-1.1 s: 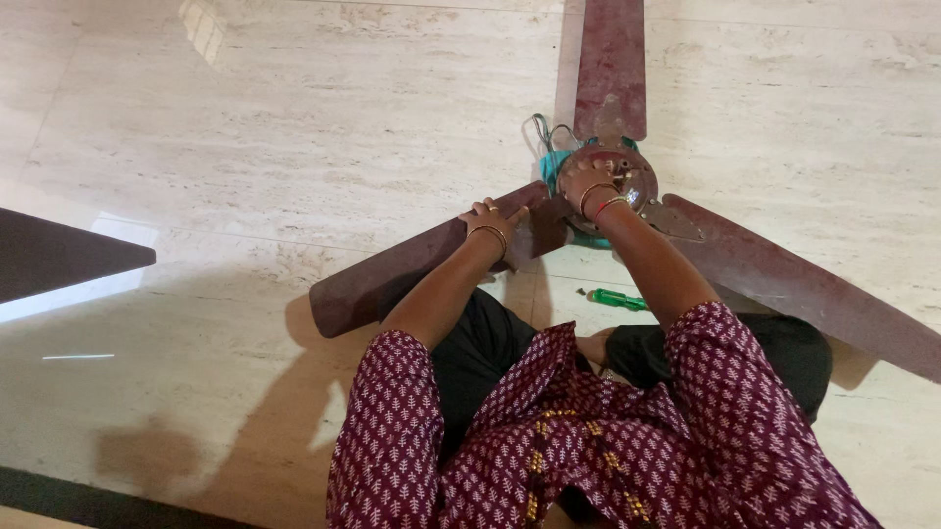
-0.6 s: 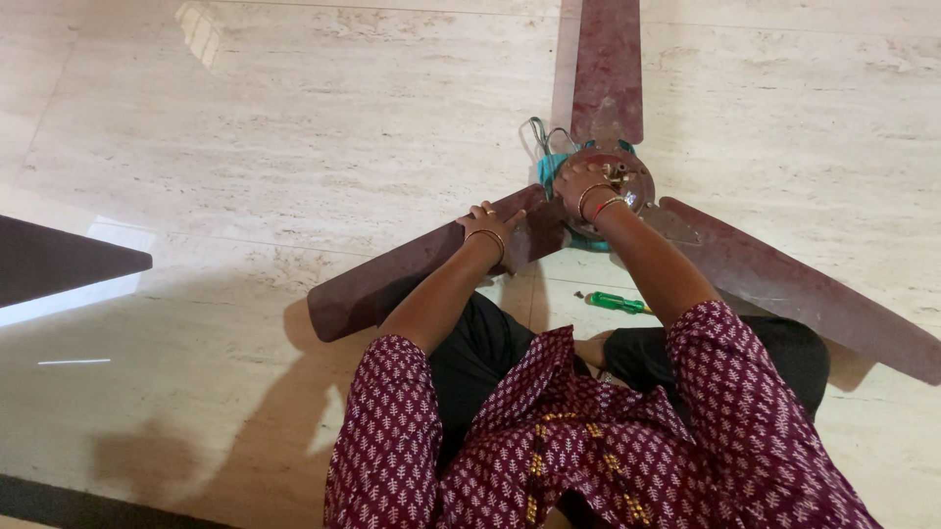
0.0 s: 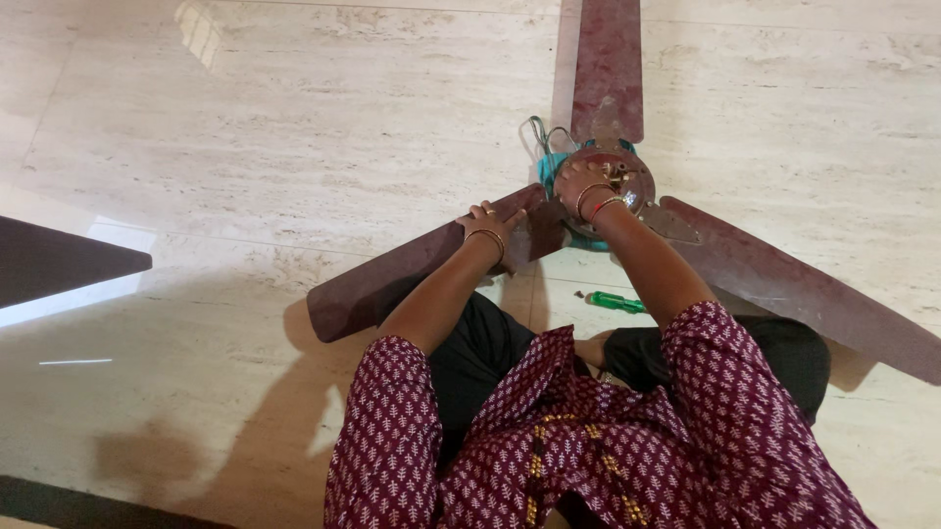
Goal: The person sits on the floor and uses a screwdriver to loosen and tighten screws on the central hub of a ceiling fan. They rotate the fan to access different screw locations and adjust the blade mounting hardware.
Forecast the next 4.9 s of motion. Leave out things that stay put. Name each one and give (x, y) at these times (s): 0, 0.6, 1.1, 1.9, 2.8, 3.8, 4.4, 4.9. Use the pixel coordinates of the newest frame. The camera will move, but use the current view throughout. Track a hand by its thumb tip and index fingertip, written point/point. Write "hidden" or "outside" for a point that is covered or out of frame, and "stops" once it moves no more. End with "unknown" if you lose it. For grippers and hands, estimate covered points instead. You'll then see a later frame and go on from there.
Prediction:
green-handled screwdriver: (610, 301) (610, 301) (605, 298) (623, 231) (586, 161) stops
right hand: (562, 201)/(561, 191) (558, 191)/(562, 188) (616, 298)/(611, 287) (628, 228)/(637, 183) (578, 157)/(599, 130) (574, 159)/(593, 131) (572, 159)/(573, 122) (589, 151)/(591, 131)

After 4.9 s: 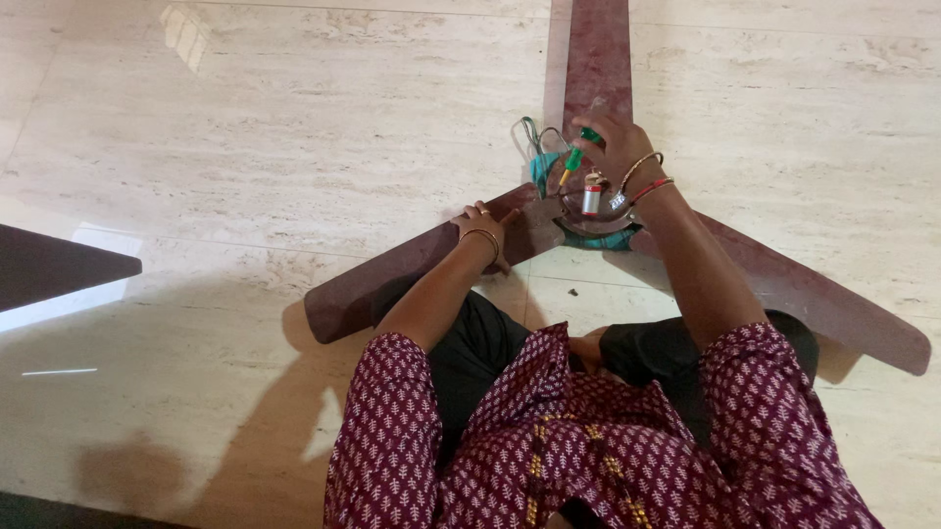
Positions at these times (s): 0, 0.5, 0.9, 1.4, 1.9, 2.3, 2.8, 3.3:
right hand: (581, 146)/(582, 126) (577, 147)/(573, 129) (568, 141)/(577, 133) (576, 152)/(587, 133) (579, 153)/(580, 135) (574, 152)/(563, 130) stops

